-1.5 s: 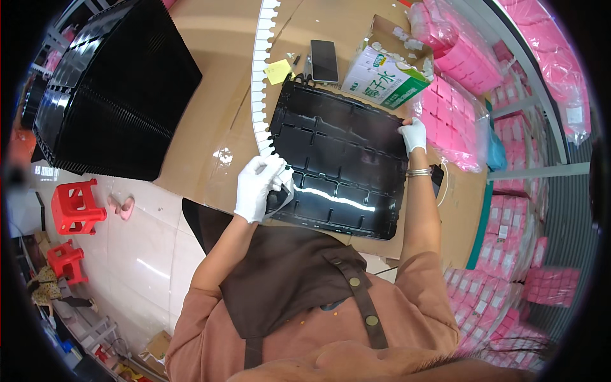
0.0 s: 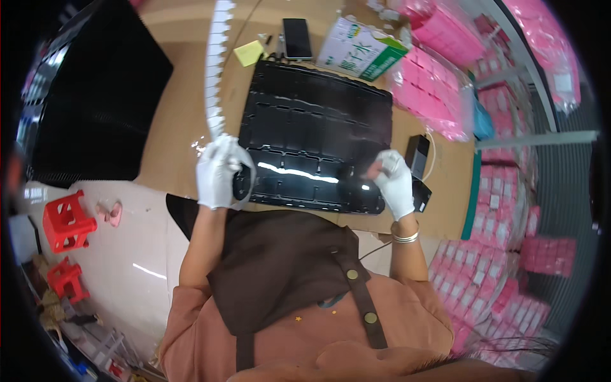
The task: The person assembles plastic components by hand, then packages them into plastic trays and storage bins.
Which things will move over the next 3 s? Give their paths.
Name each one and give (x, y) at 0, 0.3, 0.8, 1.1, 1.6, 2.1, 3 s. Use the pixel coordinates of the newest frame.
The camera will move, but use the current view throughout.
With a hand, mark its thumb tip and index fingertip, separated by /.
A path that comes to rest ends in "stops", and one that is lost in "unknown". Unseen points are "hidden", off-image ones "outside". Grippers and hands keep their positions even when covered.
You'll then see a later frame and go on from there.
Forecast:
long white sticker strip: (214, 76) (230, 73) (212, 60) (203, 44) (269, 18) stops
left hand: (235, 140)/(240, 136) (236, 140)/(238, 134) (199, 142)/(199, 141) (186, 156)/(184, 156) (184, 147)/(164, 130) (209, 145)/(202, 131) (208, 153)/(204, 140)
right hand: (363, 175)/(366, 173) (377, 194)/(377, 192) (425, 93)/(423, 94) (425, 45)/(425, 45) (419, 95)/(419, 94) (416, 114)/(417, 103) (412, 108)/(413, 103)

